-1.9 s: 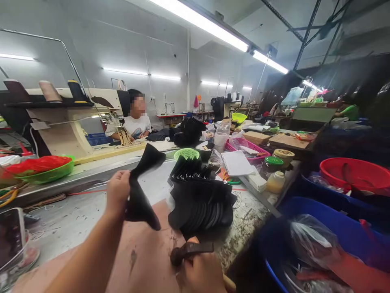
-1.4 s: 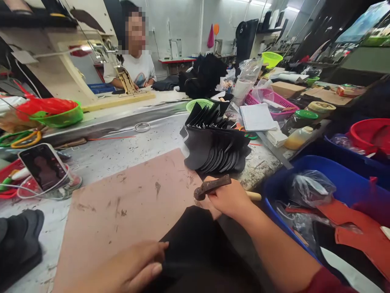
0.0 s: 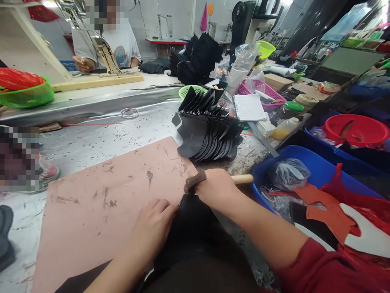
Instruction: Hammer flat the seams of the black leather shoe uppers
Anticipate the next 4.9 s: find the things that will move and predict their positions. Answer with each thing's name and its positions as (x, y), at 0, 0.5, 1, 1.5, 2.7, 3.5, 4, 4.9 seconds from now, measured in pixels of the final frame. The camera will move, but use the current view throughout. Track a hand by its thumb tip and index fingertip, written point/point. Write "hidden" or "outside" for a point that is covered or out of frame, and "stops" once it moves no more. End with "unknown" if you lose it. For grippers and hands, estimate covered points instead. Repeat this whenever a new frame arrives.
hammer with wooden handle: (199, 179) (188, 194) (180, 202) (170, 216) (157, 240) (138, 255) (121, 265) (91, 275)
black leather shoe upper: (180, 236) (173, 247) (164, 256) (153, 267) (138, 290) outside outside outside
left hand: (173, 210)/(178, 211) (167, 220)/(174, 221) (155, 232)/(166, 233) (143, 243)/(154, 248) (121, 269)/(139, 266) (92, 292)/(112, 291) outside outside
right hand: (195, 184)/(194, 187) (188, 196)/(186, 198) (181, 209)/(178, 211) (171, 222)/(168, 225) (150, 241)/(150, 244) (134, 262)/(130, 263) (119, 275)/(116, 279) (85, 291)/outside

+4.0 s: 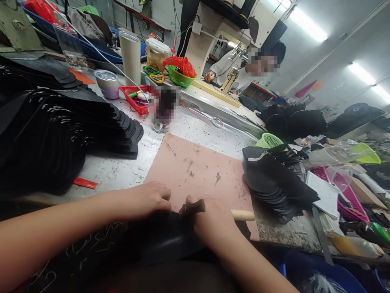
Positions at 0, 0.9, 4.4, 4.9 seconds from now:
hammer with wooden handle: (196, 208) (183, 196) hidden (254, 196)
black leather shoe upper: hidden hidden (260, 164) (253, 186)
left hand: (162, 204)/(170, 214) (145, 210)/(150, 216) (269, 141)/(266, 143) unknown
right hand: (195, 212)/(187, 212) (179, 202)/(172, 202) unknown

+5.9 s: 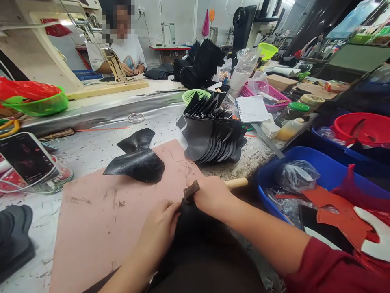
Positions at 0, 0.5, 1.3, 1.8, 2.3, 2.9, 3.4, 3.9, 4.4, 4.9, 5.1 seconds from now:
hammer with wooden handle: (194, 190) (192, 185) (187, 193) (179, 205) (170, 223) (172, 203) (166, 213) (155, 227) (154, 227) (142, 231) (141, 233)
black leather shoe upper: (182, 244) (186, 237) (175, 251) (168, 261) (162, 268) (154, 253) (151, 256) (143, 264) (137, 278) (129, 291) outside
left hand: (176, 211)/(181, 207) (171, 214)/(181, 210) (170, 220)/(177, 220) (161, 233)/(169, 235) (147, 248)/(158, 250) (152, 230)/(161, 230) (143, 238)/(152, 241) (135, 245)/(145, 251) (124, 254)/(136, 259) (111, 266)/(126, 266) (107, 270)/(122, 271)
right hand: (193, 189)/(191, 189) (192, 187)/(189, 189) (190, 198)/(184, 194) (184, 213)/(180, 215) (172, 226)/(169, 228) (173, 208)/(171, 211) (165, 217)/(164, 219) (157, 225)/(156, 226) (153, 231)/(149, 230) (140, 243)/(138, 242) (139, 245)/(139, 244)

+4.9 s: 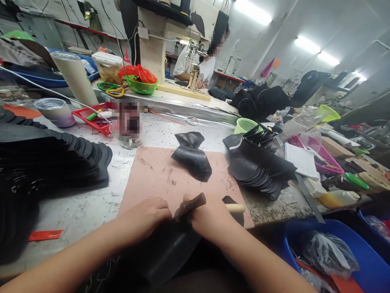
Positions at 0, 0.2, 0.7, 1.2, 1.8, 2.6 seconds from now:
hammer with wooden handle: (194, 204) (192, 206) (183, 207) (172, 209) (163, 204) (167, 204)
black leather shoe upper: (172, 244) (172, 246) (169, 247) (162, 250) (158, 252) (165, 257)
left hand: (163, 217)/(171, 224) (159, 218)/(167, 226) (152, 218)/(160, 227) (144, 220)/(148, 229) (128, 237)/(140, 239) (125, 242)/(132, 244)
right hand: (192, 212)/(187, 212) (190, 214)/(186, 213) (181, 217)/(177, 215) (172, 219)/(167, 218) (163, 213)/(160, 214) (171, 212)/(166, 210)

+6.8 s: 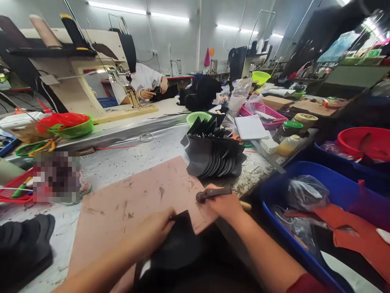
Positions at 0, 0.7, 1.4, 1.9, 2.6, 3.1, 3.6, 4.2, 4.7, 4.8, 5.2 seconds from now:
hammer with wooden handle: (216, 193) (226, 197) (223, 193) (189, 193) (188, 191) (190, 194) (185, 204) (180, 211) (174, 225) (174, 224) (169, 237)
black leather shoe upper: (174, 244) (151, 219) (182, 241) (182, 248) (188, 245) (183, 249) (176, 259) (171, 264) (164, 273) (164, 275) (160, 277)
left hand: (170, 219)/(172, 218) (112, 230)/(105, 235) (171, 253)/(163, 263) (179, 215)/(180, 210) (176, 215)/(184, 210) (176, 218)/(180, 220) (171, 226)/(176, 228) (164, 238)/(171, 242) (157, 249)/(164, 252) (155, 251)/(164, 253) (150, 259)/(159, 264)
right hand: (209, 196)/(207, 196) (218, 196)/(214, 199) (220, 196)/(214, 196) (192, 195)/(189, 197) (190, 194)/(190, 197) (192, 197)/(190, 197) (187, 205)/(184, 203) (183, 218)/(179, 220) (179, 228)/(176, 228) (176, 229)/(174, 231) (171, 237)/(168, 239)

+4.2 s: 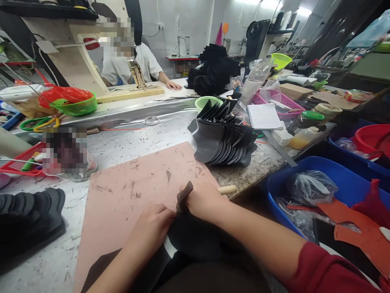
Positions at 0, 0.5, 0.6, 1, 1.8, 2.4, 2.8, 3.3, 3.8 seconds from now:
hammer with wooden handle: (186, 193) (181, 205) (181, 205) (176, 216) (168, 228) (162, 230) (153, 234) (139, 241) (124, 249)
black leather shoe upper: (177, 240) (170, 247) (169, 249) (166, 250) (157, 263) (150, 277) (145, 283) (137, 292) outside
left hand: (170, 216)/(176, 220) (163, 226)/(169, 229) (161, 227)/(169, 230) (156, 234)/(164, 239) (145, 244)/(156, 246) (133, 255)/(144, 259) (120, 261)/(136, 263) (107, 269)/(123, 271) (94, 275)/(112, 277)
right hand: (189, 199)/(185, 201) (186, 208)/(182, 209) (183, 209)/(180, 211) (177, 216)/(174, 218) (168, 225)/(164, 228) (164, 233)/(161, 232) (152, 240)/(149, 242) (140, 251)/(137, 253) (125, 257)/(123, 260)

